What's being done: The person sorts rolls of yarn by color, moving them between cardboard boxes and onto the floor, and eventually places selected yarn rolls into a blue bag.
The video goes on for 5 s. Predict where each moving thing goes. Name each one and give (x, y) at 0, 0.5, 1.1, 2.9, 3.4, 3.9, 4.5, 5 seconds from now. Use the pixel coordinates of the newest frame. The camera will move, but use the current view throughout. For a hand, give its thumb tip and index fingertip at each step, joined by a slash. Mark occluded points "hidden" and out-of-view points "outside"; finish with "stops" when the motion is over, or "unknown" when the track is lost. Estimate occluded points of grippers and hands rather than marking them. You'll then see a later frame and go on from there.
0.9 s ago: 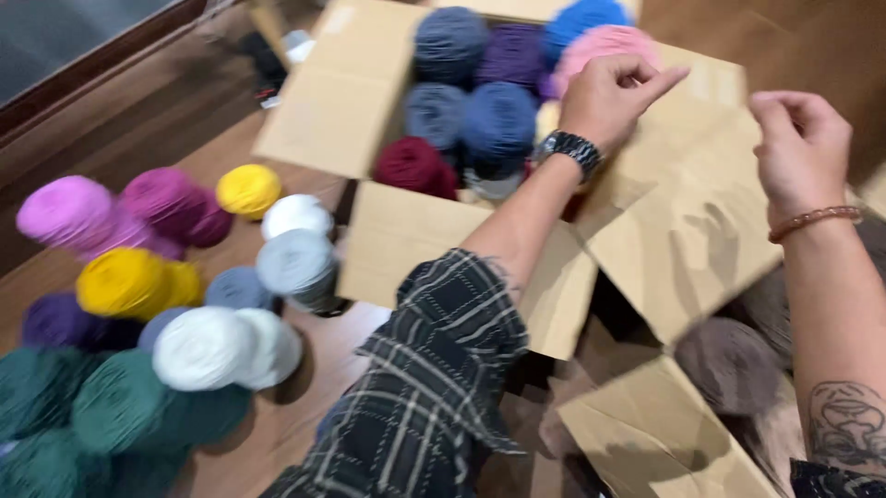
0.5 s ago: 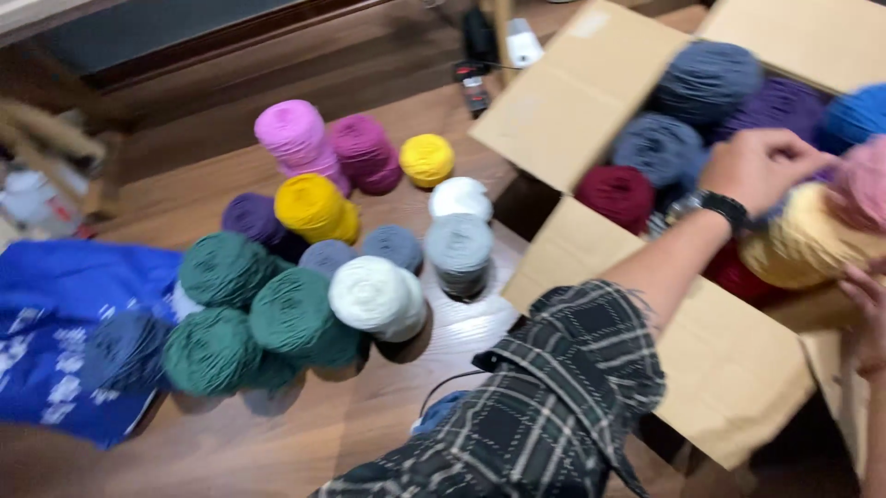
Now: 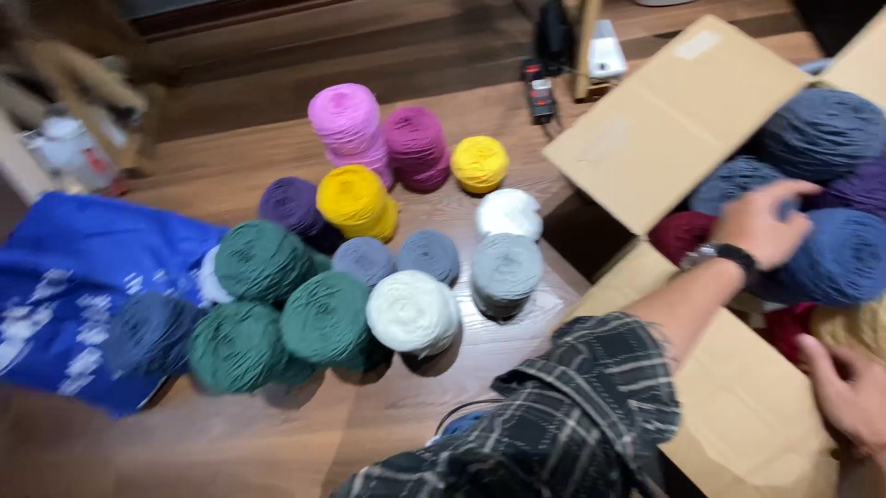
blue tote bag: (86, 290) (86, 290) (86, 290) (86, 290) (86, 290) (157, 249) (148, 240) (167, 283)
left hand: (795, 215)/(806, 189) (682, 164)/(682, 144) (759, 201)/(742, 186) unknown
right hand: (807, 344)/(805, 357) (710, 377)/(722, 360) (700, 348)/(709, 336) unknown

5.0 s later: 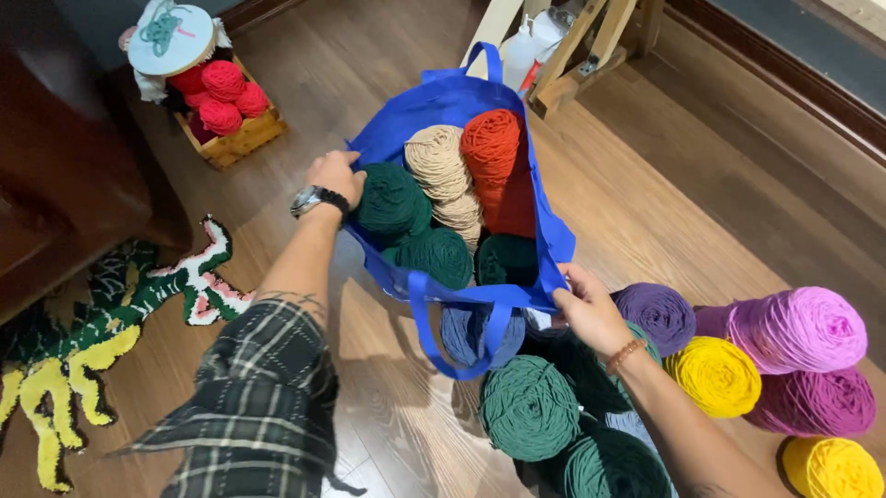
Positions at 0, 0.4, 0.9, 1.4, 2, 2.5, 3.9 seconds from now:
blue tote bag: (454, 201) (421, 211) (364, 246) (395, 282) (398, 307) (420, 312) (420, 312)
gray-brown yarn roll: hidden hidden (367, 331) (367, 331) hidden hidden (448, 344)
left hand: (361, 175)/(359, 156) (304, 195)/(318, 167) (205, 324)/(217, 281) (272, 358)/(258, 322) (433, 322)/(420, 315) (447, 332)/(435, 329) (451, 331)/(435, 267)
right hand: (557, 296)/(539, 274) (504, 247)/(493, 230) (487, 290)/(479, 273) (522, 365)/(516, 345) (532, 403)/(516, 377) (487, 394)/(493, 358) (481, 347)/(450, 280)

